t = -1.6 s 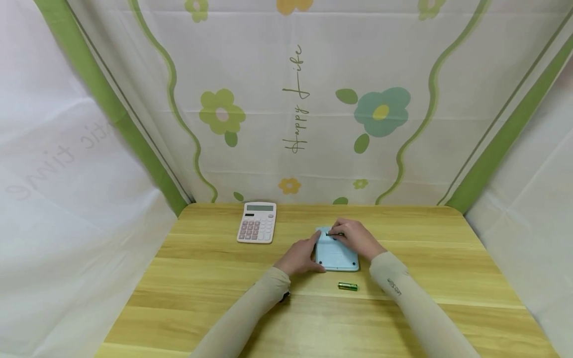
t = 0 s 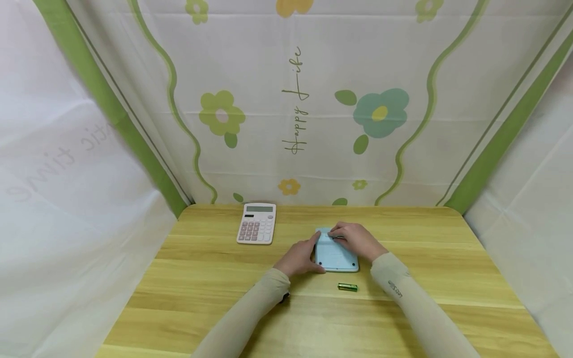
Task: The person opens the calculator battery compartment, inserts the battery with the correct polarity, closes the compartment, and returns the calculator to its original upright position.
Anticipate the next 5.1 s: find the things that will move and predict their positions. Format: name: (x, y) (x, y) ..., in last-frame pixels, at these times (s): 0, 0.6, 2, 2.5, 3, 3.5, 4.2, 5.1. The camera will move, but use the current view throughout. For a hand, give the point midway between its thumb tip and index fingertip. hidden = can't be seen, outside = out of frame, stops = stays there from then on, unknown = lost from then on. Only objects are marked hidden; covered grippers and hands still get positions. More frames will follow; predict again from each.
light blue calculator: (336, 251) (336, 251) (336, 251) (336, 251) (336, 251) (336, 249) (347, 243) (344, 241)
left hand: (323, 252) (324, 253) (324, 253) (323, 253) (324, 252) (327, 245) (344, 240) (341, 250)
right hand: (333, 240) (333, 239) (333, 242) (336, 244) (343, 243) (339, 237) (346, 228) (351, 228)

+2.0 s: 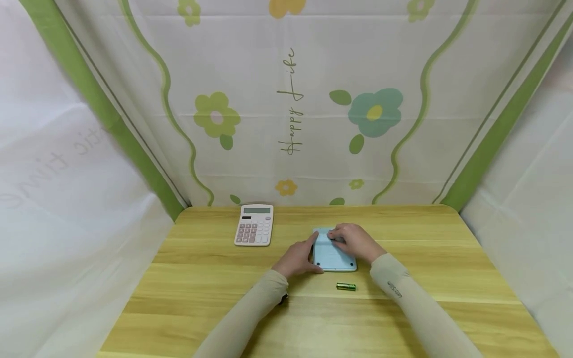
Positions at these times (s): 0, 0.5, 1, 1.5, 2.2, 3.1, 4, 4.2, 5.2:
light blue calculator: (333, 251) (333, 251) (334, 250) (333, 248) (344, 243) (342, 241) (333, 246) (332, 247) (330, 251)
left hand: (321, 253) (321, 253) (322, 252) (325, 245) (341, 240) (339, 250) (323, 253) (322, 253) (320, 257)
right hand: (331, 242) (334, 244) (341, 243) (336, 236) (343, 228) (348, 227) (350, 240) (349, 242) (348, 252)

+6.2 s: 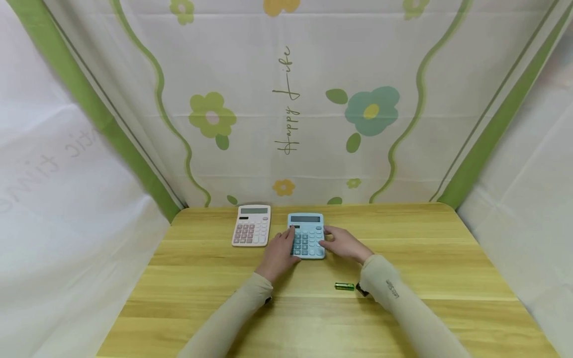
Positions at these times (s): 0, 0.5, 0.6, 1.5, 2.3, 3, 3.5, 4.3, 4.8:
light blue calculator: (307, 236) (294, 226) (292, 225) stops
pale pink calculator: (252, 226) (252, 226) (252, 226) (252, 226) (253, 225) (248, 232) (244, 252) (287, 271) (307, 269)
left hand: (298, 245) (287, 238) (286, 237) (281, 234) (240, 215) (234, 227) (230, 246) (273, 262) (296, 263)
right hand: (320, 236) (306, 228) (304, 226) (300, 226) (268, 237) (268, 242) (274, 254) (304, 255) (325, 251)

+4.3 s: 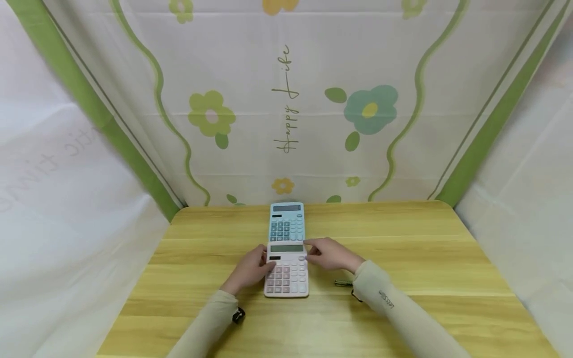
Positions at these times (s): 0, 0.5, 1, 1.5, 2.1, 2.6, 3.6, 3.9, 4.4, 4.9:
pale pink calculator: (286, 270) (306, 267) (309, 266) (308, 266) (309, 265) (317, 268) (315, 269) (312, 271) stops
left hand: (272, 261) (295, 261) (293, 252) (295, 247) (306, 245) (317, 255) (310, 275) (307, 277) (306, 278) (301, 275)
right hand: (304, 253) (324, 249) (325, 250) (322, 254) (310, 255) (312, 253) (326, 252) (327, 253) (324, 260) (328, 262)

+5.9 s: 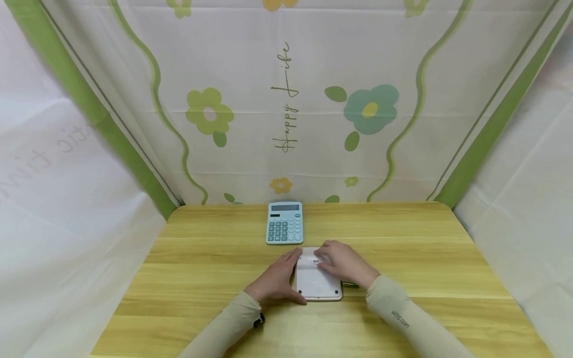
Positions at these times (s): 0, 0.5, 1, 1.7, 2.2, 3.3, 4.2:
pale pink battery cover: (312, 258) (310, 257) (313, 254) (313, 252) (314, 251) (335, 241) (354, 246)
right hand: (318, 262) (315, 264) (317, 262) (313, 259) (313, 258) (336, 243) (357, 247)

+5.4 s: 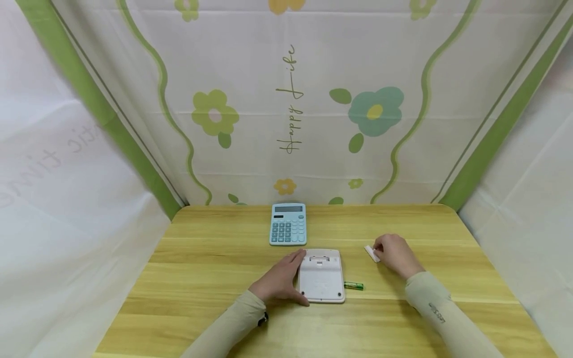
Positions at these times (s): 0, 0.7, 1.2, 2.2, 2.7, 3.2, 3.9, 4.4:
green battery: (354, 285) (354, 285) (354, 285) (349, 285) (349, 283) (351, 275) (347, 260) (341, 256)
right hand: (376, 253) (373, 251) (360, 253) (347, 287) (349, 287) (352, 281) (348, 266) (340, 255)

